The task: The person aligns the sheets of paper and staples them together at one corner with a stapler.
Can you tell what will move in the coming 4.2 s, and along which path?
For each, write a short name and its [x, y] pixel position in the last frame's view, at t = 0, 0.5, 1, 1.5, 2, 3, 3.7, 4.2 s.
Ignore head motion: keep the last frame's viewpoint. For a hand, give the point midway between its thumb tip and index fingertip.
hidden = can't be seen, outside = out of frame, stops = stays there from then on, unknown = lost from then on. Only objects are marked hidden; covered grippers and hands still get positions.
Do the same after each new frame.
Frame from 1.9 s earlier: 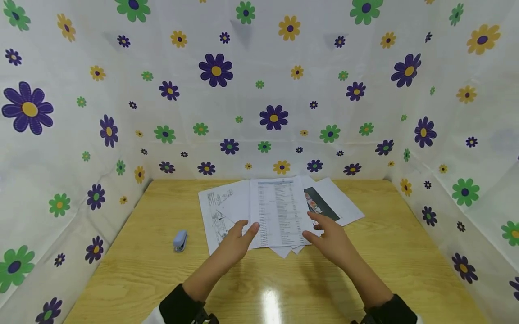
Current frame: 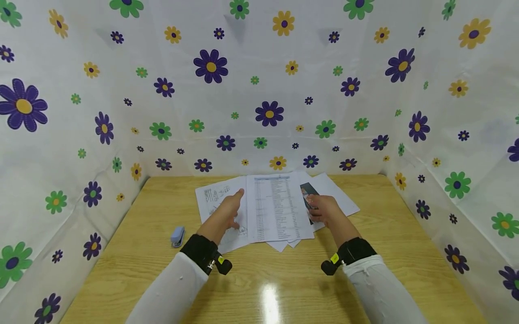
sheet with printed table: [277, 207] [276, 206] [275, 206] [272, 204] [276, 200] [280, 200] [280, 213] [280, 226]
left hand: [232, 193] [233, 193] [238, 198] [238, 205] [241, 204] [241, 195] [241, 201] [241, 212]
right hand: [301, 195] [301, 196] [299, 197] [298, 198] [295, 197] [298, 194] [299, 206] [300, 218]

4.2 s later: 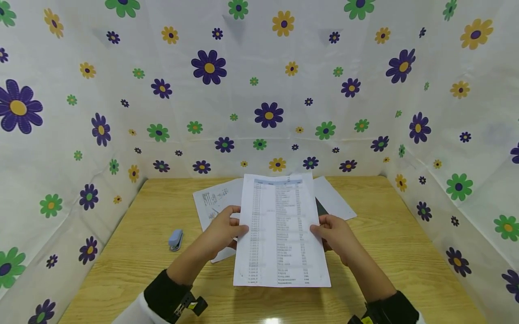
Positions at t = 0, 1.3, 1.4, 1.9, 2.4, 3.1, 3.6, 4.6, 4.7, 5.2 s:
sheet with printed table: [280, 229] [278, 248] [278, 249] [277, 253] stops
left hand: [240, 214] [243, 234] [243, 234] [243, 237] [242, 241] [239, 244] [243, 231] [263, 196] [262, 194] [257, 193]
right hand: [300, 221] [295, 239] [294, 240] [293, 243] [294, 247] [299, 246] [300, 239] [313, 221] stops

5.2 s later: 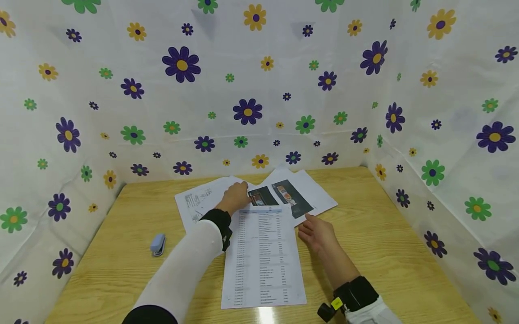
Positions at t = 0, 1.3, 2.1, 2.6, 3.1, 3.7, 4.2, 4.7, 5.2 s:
sheet with two dark pictures: [285, 198] [291, 188] [287, 165] [280, 160] [273, 158] [266, 179] [263, 201] [261, 221] [261, 235]
left hand: [241, 192] [245, 186] [244, 178] [242, 163] [235, 156] [227, 174] [221, 193] [220, 209] [221, 221]
right hand: [297, 212] [299, 199] [303, 177] [298, 165] [294, 163] [289, 173] [286, 191] [283, 205] [282, 216]

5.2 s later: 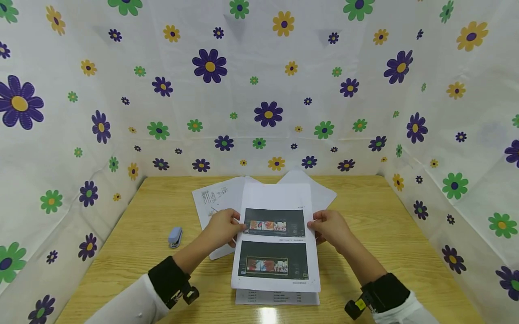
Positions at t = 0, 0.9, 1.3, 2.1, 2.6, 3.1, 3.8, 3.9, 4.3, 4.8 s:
sheet with two dark pictures: [277, 235] [273, 248] [273, 249] [275, 251] stops
left hand: [238, 219] [237, 230] [237, 233] [237, 233] [237, 231] [245, 215] [260, 199] [261, 199] [260, 193] [261, 192]
right hand: [298, 218] [293, 231] [293, 233] [295, 234] [300, 231] [306, 216] [310, 209] stops

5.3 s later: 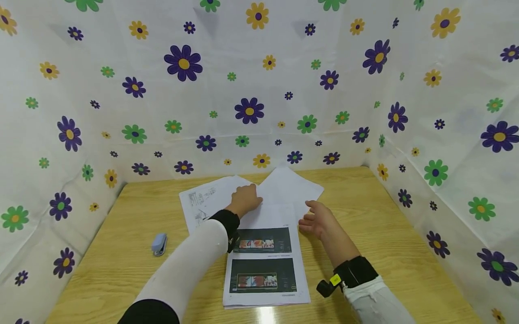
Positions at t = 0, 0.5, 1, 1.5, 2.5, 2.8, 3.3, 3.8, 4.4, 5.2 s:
blank white sheet: [281, 194] [280, 193] [283, 189] [286, 186] [288, 169] [287, 162] [276, 167] [272, 180] [263, 199] [264, 226]
left hand: [249, 193] [247, 187] [246, 184] [247, 181] [248, 166] [245, 166] [234, 172] [229, 174] [220, 188] [223, 210]
right hand: [298, 203] [297, 203] [300, 204] [301, 202] [308, 177] [307, 172] [302, 171] [300, 175] [290, 184] [289, 202]

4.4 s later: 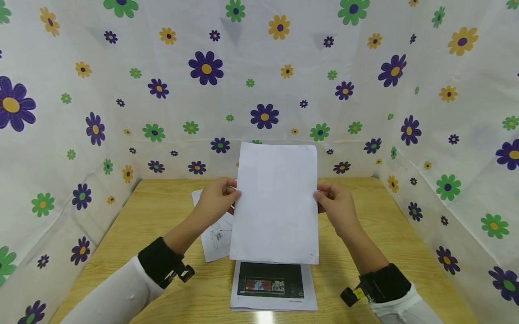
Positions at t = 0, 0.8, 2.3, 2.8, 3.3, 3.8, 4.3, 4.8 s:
blank white sheet: [276, 202] [275, 228] [274, 255] stops
left hand: [234, 188] [235, 211] [236, 236] [235, 239] [233, 240] [233, 237] [234, 222] [226, 210]
right hand: [303, 188] [300, 207] [294, 234] [295, 235] [294, 238] [295, 235] [290, 217] [281, 198]

